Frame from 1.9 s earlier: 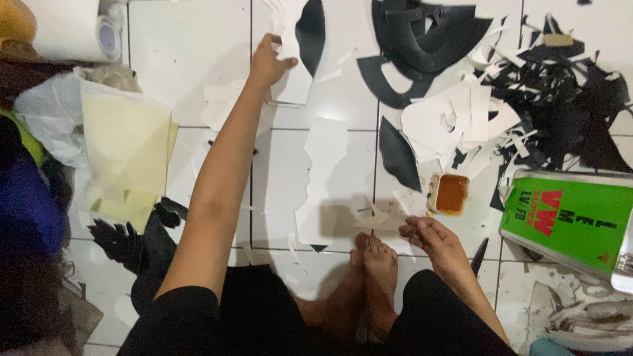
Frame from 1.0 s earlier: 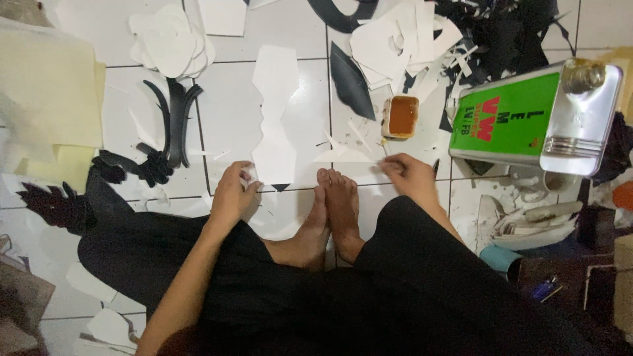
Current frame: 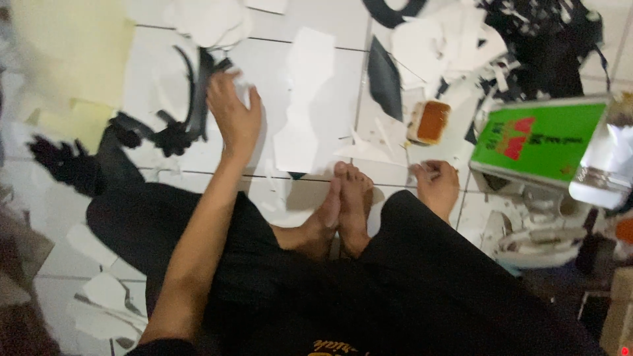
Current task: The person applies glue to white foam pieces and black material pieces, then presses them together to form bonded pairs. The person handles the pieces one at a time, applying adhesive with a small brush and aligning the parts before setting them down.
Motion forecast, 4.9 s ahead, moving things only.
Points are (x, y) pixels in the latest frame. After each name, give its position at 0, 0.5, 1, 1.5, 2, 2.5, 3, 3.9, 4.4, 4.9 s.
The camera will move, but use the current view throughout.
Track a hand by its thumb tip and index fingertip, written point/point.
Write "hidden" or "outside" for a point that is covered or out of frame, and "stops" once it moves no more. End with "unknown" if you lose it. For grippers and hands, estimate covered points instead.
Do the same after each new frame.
long wavy-edged white foam piece: (305, 101) (308, 100) (298, 90) (280, 110) (253, 130) (252, 136) (271, 132) (292, 128) (319, 136) (322, 145)
small white glue brush: (408, 158) (412, 156) (457, 135) (444, 133) (441, 152) (442, 154) (440, 153) (486, 145) (440, 180) (436, 182)
left hand: (251, 88)/(238, 76) (305, 106)/(289, 91) (295, 95)/(289, 93) (278, 124)/(283, 116) (261, 143)/(265, 115) (248, 137)/(265, 117) (266, 131)/(287, 117) (287, 142)/(296, 118) (304, 161)/(320, 158) (310, 167)/(328, 157)
right hand: (417, 166)/(430, 165) (408, 158)/(416, 156) (454, 136)/(459, 129) (437, 129)/(439, 126) (440, 155)/(446, 150) (443, 153)/(448, 152) (440, 157)/(447, 152) (493, 148)/(493, 149) (438, 178)/(441, 160) (435, 180)/(433, 165)

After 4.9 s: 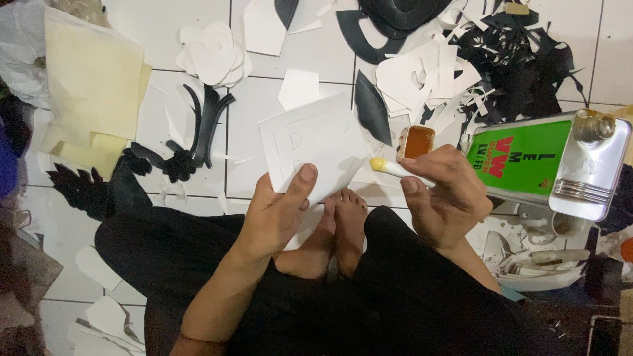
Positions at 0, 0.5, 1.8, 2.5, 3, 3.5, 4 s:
long wavy-edged white foam piece: (312, 146) (310, 143) (309, 137) (308, 132) (309, 146) stops
small white glue brush: (399, 170) (398, 169) (375, 180) (338, 235) (386, 157) (366, 185) (359, 202)
left hand: (304, 172)/(321, 165) (301, 174)/(318, 170) (296, 159)/(315, 156) (283, 117)/(322, 113) (320, 189)/(317, 157) (314, 185)/(314, 159) (319, 171)/(313, 154)
right hand: (406, 177)/(406, 166) (404, 177)/(405, 167) (381, 184)/(380, 176) (339, 234)/(336, 232) (395, 158)/(393, 148) (371, 183)/(369, 177) (365, 205)/(361, 197)

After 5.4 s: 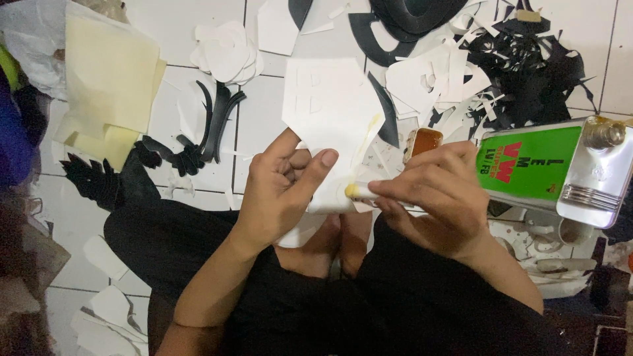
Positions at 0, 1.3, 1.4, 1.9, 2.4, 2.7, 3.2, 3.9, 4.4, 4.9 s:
long wavy-edged white foam piece: (332, 133) (328, 168) (331, 170) (331, 171) (332, 184) (325, 173) (327, 183) (326, 182) (319, 182) (329, 184)
small white glue brush: (371, 193) (392, 192) (384, 179) (368, 174) (368, 194) (379, 189) (367, 177) (369, 192) (378, 202) (369, 184)
left hand: (332, 156)/(334, 124) (328, 174)/(333, 166) (321, 181)/(325, 171) (325, 179)/(329, 175) (327, 172)/(316, 181) (325, 197)/(329, 152) (336, 199)/(343, 161) (333, 194)/(344, 146) (325, 191)/(338, 141) (335, 211)/(348, 158)
right hand: (378, 196)/(373, 190) (385, 205)/(389, 186) (373, 188)/(380, 171) (363, 172)/(364, 165) (363, 206)/(359, 189) (376, 201)/(377, 182) (367, 179)/(368, 175) (376, 198)/(368, 190) (389, 210)/(381, 201) (379, 190)/(370, 182)

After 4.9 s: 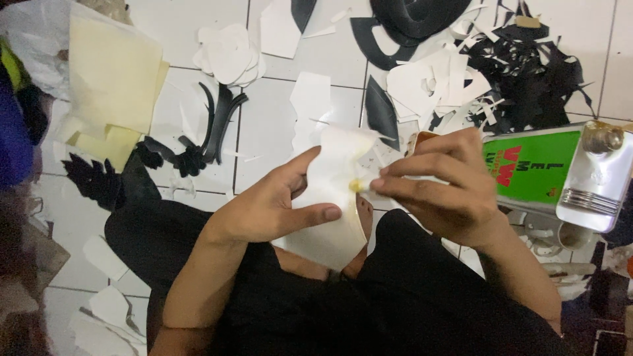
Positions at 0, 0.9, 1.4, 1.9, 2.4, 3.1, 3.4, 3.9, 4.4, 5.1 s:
long wavy-edged white foam piece: (332, 186) (316, 184) (182, 139) outside outside (297, 82) (299, 98) (327, 90) stops
long wavy-edged white foam piece: (311, 104) (311, 104) (311, 104) (311, 104) (311, 104) (311, 104) (311, 104) (352, 103) (493, 20) (416, 103)
small white glue brush: (374, 186) (386, 225) (492, 183) (467, 165) (454, 158) (458, 152) (452, 147) (455, 150) (452, 154) (431, 155)
left hand: (339, 212)/(352, 160) (326, 194)/(335, 138) (253, 149)/(255, 109) outside outside (274, 131)/(269, 106) (285, 149)/(261, 136) (323, 123)/(313, 118) (352, 118)/(354, 107) (360, 150)/(368, 135)
right hand: (383, 192)/(374, 183) (408, 234)/(388, 222) (490, 189)/(492, 176) (465, 168)/(468, 159) (453, 162)/(456, 153) (455, 153)/(456, 147) (450, 148)/(451, 141) (455, 151)/(455, 146) (449, 158)/(456, 140) (432, 161)/(432, 155)

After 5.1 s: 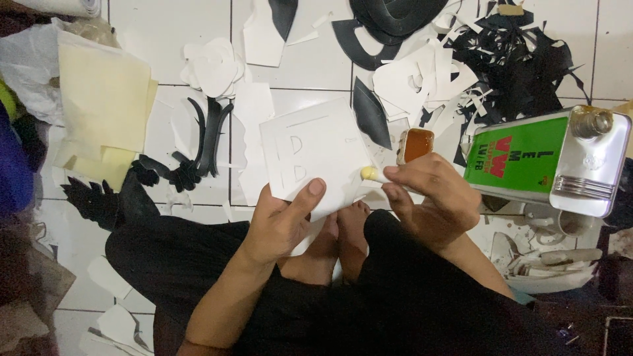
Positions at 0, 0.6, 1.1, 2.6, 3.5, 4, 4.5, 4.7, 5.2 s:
long wavy-edged white foam piece: (316, 156) (317, 155) (315, 152) (308, 163) (313, 164) (327, 186) (326, 192) (327, 207) (320, 208)
small white glue brush: (384, 178) (388, 172) (377, 185) (357, 190) (364, 195) (372, 182) (362, 203) (364, 195) (360, 199)
left hand: (314, 177)/(325, 160) (316, 174)/(328, 158) (310, 169)/(323, 153) (329, 181)/(332, 171) (325, 193)/(323, 179) (323, 184)/(333, 185) (314, 182)/(324, 190) (329, 192)/(335, 185) (316, 186)/(326, 185)
right hand: (385, 184)/(385, 177) (389, 169)/(389, 168) (376, 179)/(376, 179) (357, 188)/(354, 191) (360, 197)/(361, 183) (376, 191)/(376, 174) (364, 204)/(361, 196) (369, 195)/(366, 187) (366, 199)/(359, 190)

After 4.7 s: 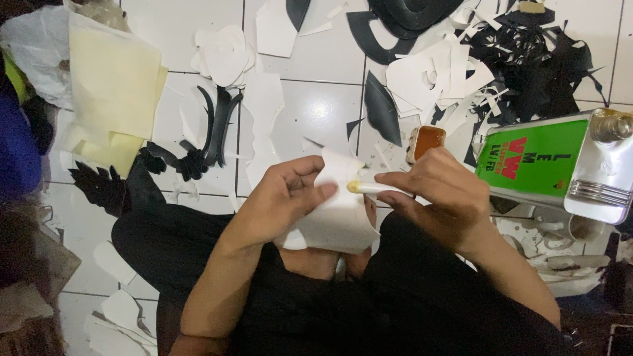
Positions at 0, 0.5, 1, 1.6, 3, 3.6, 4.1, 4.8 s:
long wavy-edged white foam piece: (339, 198) (333, 199) (332, 191) (330, 186) (328, 186) (331, 190) (330, 191) (328, 184)
small white glue brush: (376, 188) (372, 192) (372, 178) (377, 185) (375, 206) (376, 195) (374, 214) (386, 194)
left hand: (340, 184)/(346, 177) (327, 177)/(337, 177) (344, 199)/(348, 163) (342, 188)/(343, 150) (337, 194)/(339, 156) (338, 206)/(344, 152) (337, 200)/(340, 149) (335, 195)/(328, 144)
right hand: (381, 188)/(379, 180) (377, 193)/(372, 183) (382, 181)/(377, 175) (401, 190)/(386, 201) (384, 203)/(374, 194) (381, 198)/(379, 185) (379, 215)/(372, 199) (390, 199)/(388, 183)

